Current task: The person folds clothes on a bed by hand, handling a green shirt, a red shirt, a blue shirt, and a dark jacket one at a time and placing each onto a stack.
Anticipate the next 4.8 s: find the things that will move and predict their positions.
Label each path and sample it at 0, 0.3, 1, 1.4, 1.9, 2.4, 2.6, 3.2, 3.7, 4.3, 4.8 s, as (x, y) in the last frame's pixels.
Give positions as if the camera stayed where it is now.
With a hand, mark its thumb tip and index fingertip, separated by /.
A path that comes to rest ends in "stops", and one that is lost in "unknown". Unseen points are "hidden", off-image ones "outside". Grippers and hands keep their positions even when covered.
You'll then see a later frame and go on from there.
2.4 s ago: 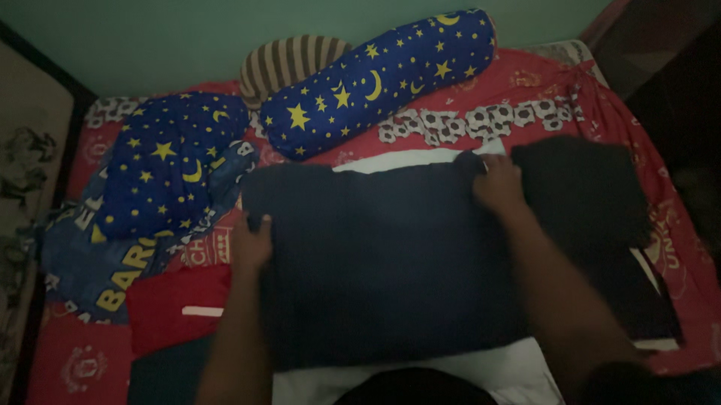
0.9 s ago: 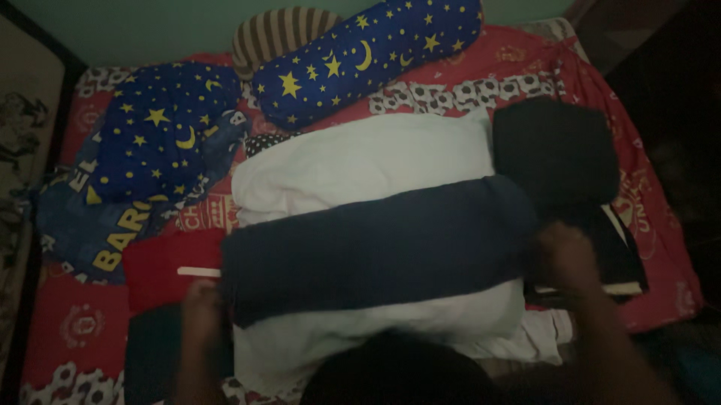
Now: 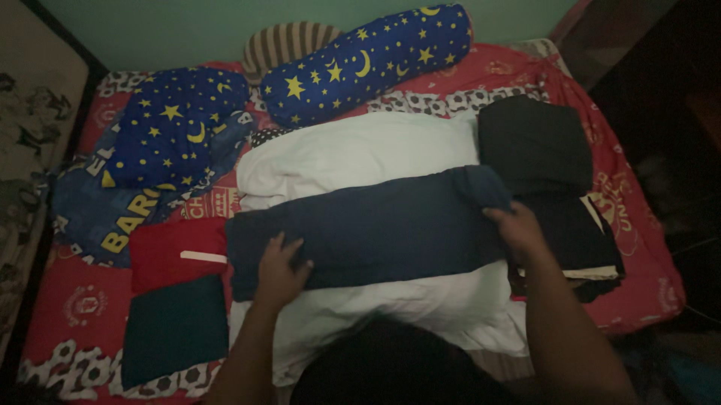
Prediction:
navy blue shirt: (366, 234) (338, 237) (335, 233) (388, 221) (348, 230) (332, 238) (320, 248) (186, 329) stops
left hand: (310, 263)/(300, 239) (329, 223)/(333, 213) (363, 233)/(341, 208) (372, 211)/(364, 201) (327, 230)/(315, 214) (301, 248)/(292, 247) (283, 259)/(288, 253) (120, 360)/(98, 359) (153, 347)/(144, 339) (350, 248)/(348, 235) (479, 230)/(475, 216)
right hand: (487, 211)/(490, 206) (402, 238)/(402, 211) (407, 223)/(414, 218) (471, 193)/(478, 187) (371, 234)/(362, 216) (342, 237)/(364, 216) (315, 248)/(327, 231) (179, 344)/(190, 311) (216, 325)/(223, 306) (404, 247)/(413, 231) (543, 255)/(548, 244)

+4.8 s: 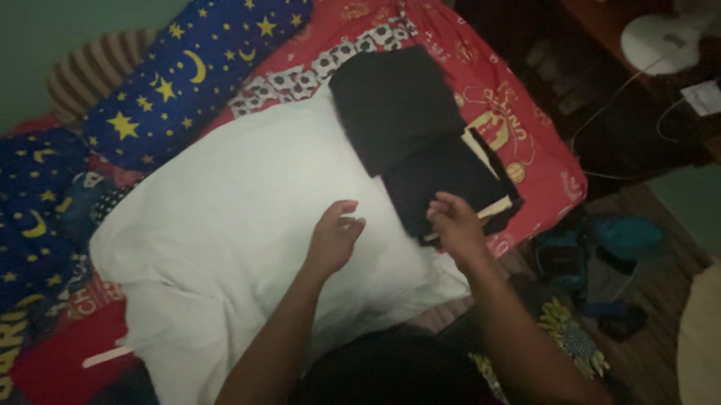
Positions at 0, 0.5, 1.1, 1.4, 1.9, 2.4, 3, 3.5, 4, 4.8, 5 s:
dark button-up jacket: (394, 109) (398, 103) (368, 140) (348, 179) (283, 226) (283, 223) (260, 246) (263, 242) (251, 251) (252, 248) (243, 249)
left hand: (359, 221)/(353, 206) (390, 162)/(368, 119) (324, 177)/(327, 142) (315, 249)/(303, 210) (201, 313)/(153, 314) (298, 291)/(280, 245) (102, 353)/(51, 373) (227, 311)/(202, 288) (105, 304)/(101, 301) (144, 332)/(135, 321) (96, 347)/(82, 344)
right hand: (433, 212)/(438, 197) (446, 172)/(450, 156) (423, 136)/(415, 130) (375, 157)/(383, 123) (268, 299)/(253, 276) (330, 249)/(332, 205) (326, 251)/(330, 205) (302, 252)/(283, 224) (288, 171)/(291, 169) (221, 215)/(226, 204) (267, 117)/(275, 122)

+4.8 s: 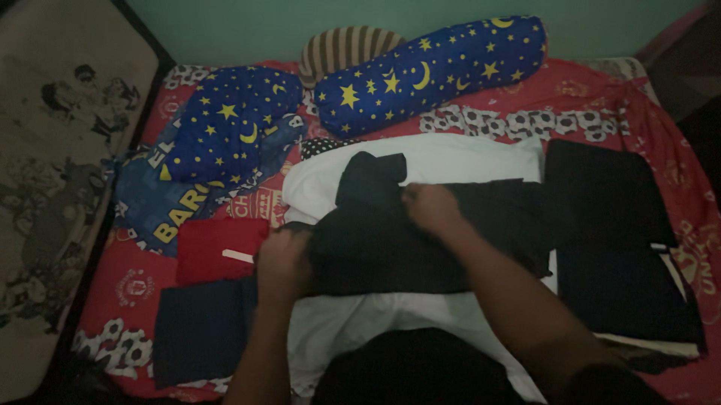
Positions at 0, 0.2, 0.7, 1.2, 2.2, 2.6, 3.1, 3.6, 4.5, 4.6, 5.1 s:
dark button-up jacket: (400, 236) (393, 231) (399, 201) (402, 198) (406, 212) (408, 216) (408, 224) (407, 239) (401, 251) stops
left hand: (304, 248)/(306, 236) (267, 236)/(262, 228) (250, 145)/(250, 150) (316, 186)/(304, 174) (301, 239)/(300, 246) (321, 264)/(315, 255) (381, 340)/(375, 292) (372, 303)/(373, 251) (291, 323)/(291, 318) (282, 320)/(282, 317) (242, 315)/(251, 314)
right hand: (406, 196)/(408, 189) (504, 144)/(497, 150) (624, 63)/(623, 54) (466, 111)/(471, 108) (452, 265)/(441, 253) (516, 266)/(506, 248) (438, 291)/(456, 280) (489, 354)/(521, 291) (594, 368)/(582, 322) (596, 362)/(598, 328) (628, 362)/(649, 364)

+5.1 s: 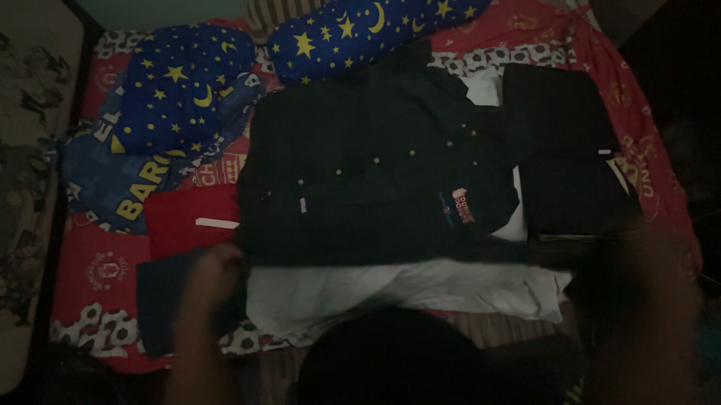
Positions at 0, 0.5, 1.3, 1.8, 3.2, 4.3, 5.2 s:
dark button-up jacket: (381, 174) (384, 158) (380, 152) (395, 143) (393, 146) (397, 145) (416, 146)
left hand: (233, 261)/(242, 260) (256, 185)/(222, 171) (337, 194)/(323, 169) (427, 136)/(417, 110) (392, 194)/(378, 186) (331, 169)/(313, 133) (367, 37)/(379, 11)
right hand: (592, 243)/(609, 242) (529, 104)/(569, 43) (499, 175)/(505, 167) (469, 196)/(490, 175) (441, 123)/(466, 118) (420, 204)/(427, 164) (493, 166)/(493, 149)

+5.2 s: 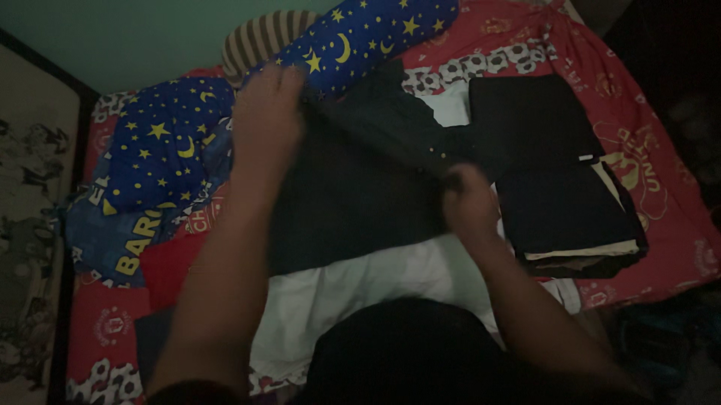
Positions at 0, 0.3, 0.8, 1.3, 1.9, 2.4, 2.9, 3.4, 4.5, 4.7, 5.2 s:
dark button-up jacket: (366, 186) (368, 178) (352, 187) (349, 183) (341, 184) (342, 184) (351, 187) (346, 165) (352, 194) (361, 191) (375, 188)
left hand: (290, 97)/(295, 73) (298, 140)/(291, 143) (264, 280)/(264, 261) (260, 232)/(243, 231) (227, 225)/(235, 230) (246, 207)/(236, 204) (275, 141)/(267, 124) (251, 119)/(252, 123) (319, 169)/(310, 162) (384, 136)/(362, 129) (408, 131)/(407, 118)
right hand: (456, 190)/(454, 173) (467, 200)/(464, 176) (447, 234)/(432, 217) (456, 231)/(444, 210) (451, 232)/(438, 206) (443, 174)/(438, 160) (396, 91)/(421, 80) (420, 42)/(431, 45) (442, 176)/(469, 150) (441, 174)/(460, 154) (457, 169)/(473, 152)

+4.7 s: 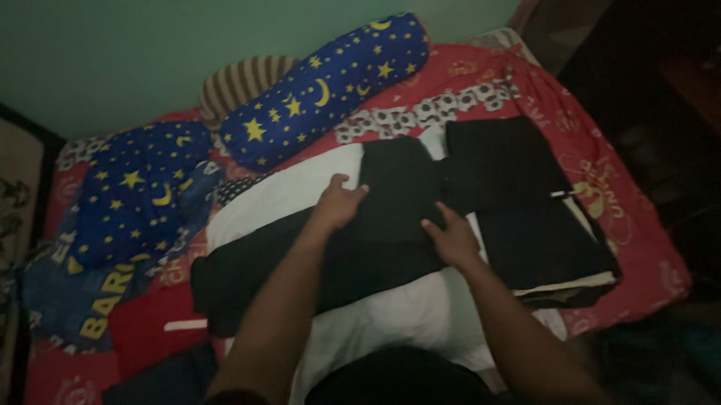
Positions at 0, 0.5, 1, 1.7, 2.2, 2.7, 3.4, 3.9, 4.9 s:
dark button-up jacket: (344, 242) (359, 241) (342, 247) (354, 249) (335, 257) (335, 253) (337, 256) (299, 268) (314, 260)
left hand: (365, 188)/(343, 179) (389, 186)/(387, 172) (367, 315)/(365, 307) (301, 238)/(308, 225) (213, 322)/(205, 313) (198, 258)/(175, 245) (394, 286)/(392, 249) (305, 251)/(318, 231) (318, 283)/(293, 265)
right hand: (422, 222)/(439, 201) (437, 219)/(451, 199) (398, 247)/(392, 202) (425, 282)/(423, 253) (443, 225)/(444, 221) (412, 182)/(413, 159) (463, 236)/(464, 244) (364, 260)/(358, 238) (372, 237)/(373, 222)

